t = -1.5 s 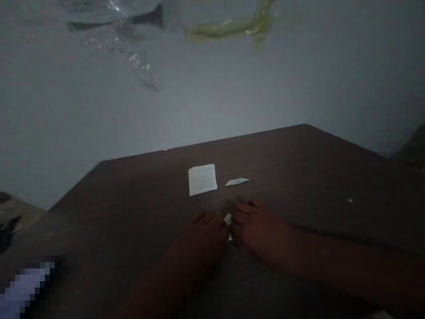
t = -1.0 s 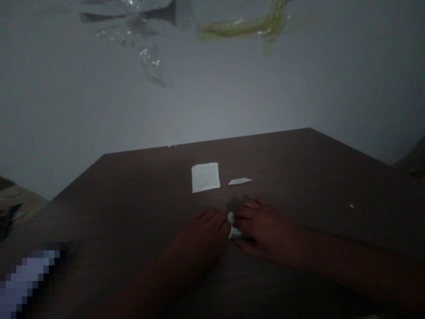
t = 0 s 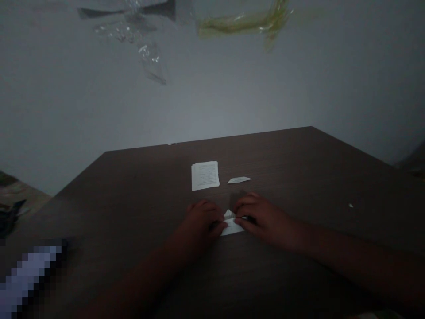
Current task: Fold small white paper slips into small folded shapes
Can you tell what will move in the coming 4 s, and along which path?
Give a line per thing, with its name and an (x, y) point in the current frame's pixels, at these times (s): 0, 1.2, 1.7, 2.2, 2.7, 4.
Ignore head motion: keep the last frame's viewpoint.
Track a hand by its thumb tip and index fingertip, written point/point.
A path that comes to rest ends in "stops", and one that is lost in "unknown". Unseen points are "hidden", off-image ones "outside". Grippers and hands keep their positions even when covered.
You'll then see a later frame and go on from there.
white paper slip: (230, 223) (223, 215) (222, 215) (226, 218) (231, 218) (237, 218)
left hand: (219, 225)/(223, 227) (215, 215)/(216, 217) (208, 219)/(216, 215) (213, 226)/(224, 219) (217, 237)/(232, 228) (227, 242)/(238, 224)
right hand: (233, 220)/(232, 225) (233, 238)/(220, 218) (231, 238)/(220, 219) (232, 222)/(223, 216) (231, 215)/(230, 217) (234, 206)/(232, 207)

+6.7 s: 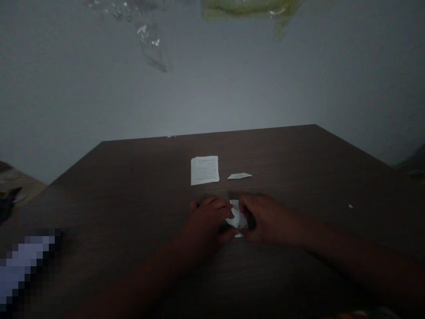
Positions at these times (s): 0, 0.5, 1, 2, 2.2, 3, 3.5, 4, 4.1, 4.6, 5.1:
left hand: (229, 230)/(234, 221) (231, 230)/(236, 221) (231, 230)/(235, 221) (229, 229)/(233, 222) (230, 230)/(233, 222) (233, 232)/(235, 221) (230, 231)/(232, 221) (229, 230)/(232, 220) (228, 230)/(232, 220) (223, 228)/(230, 218) (223, 230)/(228, 214)
right hand: (245, 235)/(241, 219) (248, 236)/(243, 220) (245, 233)/(239, 216) (238, 194)/(242, 192) (239, 194)/(241, 193) (239, 209)/(246, 204) (237, 200)/(242, 197) (234, 196)/(238, 195) (234, 195)/(236, 197) (237, 201)/(232, 203) (241, 204)/(236, 204)

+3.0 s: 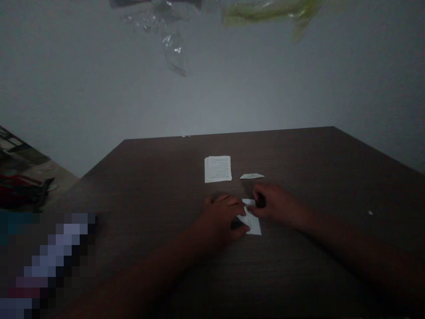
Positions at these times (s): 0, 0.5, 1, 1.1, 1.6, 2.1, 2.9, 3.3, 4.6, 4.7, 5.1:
white paper slip: (250, 217) (247, 215) (247, 216) (247, 215) (245, 215) (244, 216) (246, 215) (247, 213) (237, 206) stops
left hand: (243, 229)/(245, 219) (240, 228)/(242, 218) (239, 227)/(242, 218) (238, 227)/(242, 217) (233, 224)/(240, 216) (233, 227)/(239, 212) (232, 224)/(239, 209) (233, 227)/(238, 205) (225, 220)/(241, 206) (224, 219)/(240, 206) (228, 221)/(238, 208)
right hand: (249, 208)/(256, 203) (248, 198)/(252, 196) (245, 195)/(248, 194) (244, 194)/(246, 195) (247, 200)/(243, 201) (251, 202)/(247, 203) (242, 200)/(250, 201) (245, 197)/(253, 196) (242, 225)/(236, 224) (243, 222)/(238, 222) (248, 211)/(250, 216)

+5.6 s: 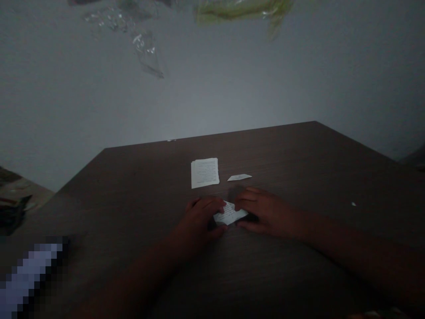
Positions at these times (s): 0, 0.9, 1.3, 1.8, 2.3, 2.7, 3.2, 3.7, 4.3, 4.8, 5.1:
left hand: (217, 226)/(224, 212) (218, 228)/(227, 214) (216, 227)/(228, 216) (214, 221)/(228, 211) (216, 225)/(228, 213) (221, 227)/(227, 221) (219, 222)/(225, 226) (220, 222)/(233, 216) (219, 220)/(229, 214) (209, 227)/(228, 215) (207, 229)/(229, 216)
right hand: (237, 223)/(232, 215) (242, 219)/(233, 214) (240, 219)/(232, 215) (247, 224)/(237, 219) (241, 221)/(237, 221) (241, 218)/(238, 221) (237, 219)/(237, 223) (236, 210)/(237, 213) (234, 224)/(227, 225) (230, 246)/(220, 230) (232, 247)/(219, 231)

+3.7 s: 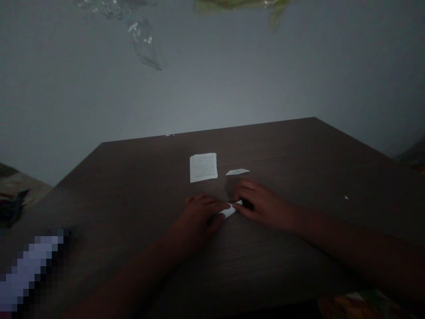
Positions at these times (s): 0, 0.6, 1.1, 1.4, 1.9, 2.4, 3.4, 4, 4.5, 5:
left hand: (218, 215)/(230, 209) (217, 213)/(227, 207) (207, 219)/(226, 208) (205, 221)/(227, 209) (205, 224)/(228, 211) (214, 221)/(227, 211) (216, 223)/(228, 223) (220, 225)/(225, 227) (217, 216)/(229, 216) (218, 216)/(231, 218)
right hand: (233, 204)/(234, 206) (231, 217)/(225, 217) (227, 237)/(218, 223) (229, 238)/(217, 223) (231, 238)/(217, 226) (229, 240)/(216, 224) (240, 222)/(231, 217) (243, 207)/(232, 202) (237, 202)/(237, 208) (237, 202)/(237, 204)

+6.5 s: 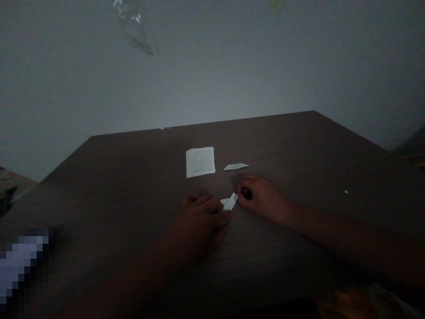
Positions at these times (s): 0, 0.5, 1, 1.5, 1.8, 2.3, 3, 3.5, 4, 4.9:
left hand: (220, 226)/(229, 222) (226, 235)/(235, 217) (225, 246)/(231, 232) (222, 260)/(231, 239) (224, 245)/(236, 227) (222, 221)/(228, 204) (223, 224)/(229, 198) (225, 223)/(228, 211) (225, 224)/(228, 213) (221, 221)/(227, 210)
right hand: (238, 196)/(240, 199) (233, 202)/(235, 203) (233, 194)/(236, 200) (225, 210)/(231, 198) (227, 207)/(230, 204) (227, 214)/(226, 209) (229, 200)/(229, 198) (232, 208)/(233, 202) (229, 193)/(236, 188) (234, 223)/(238, 213)

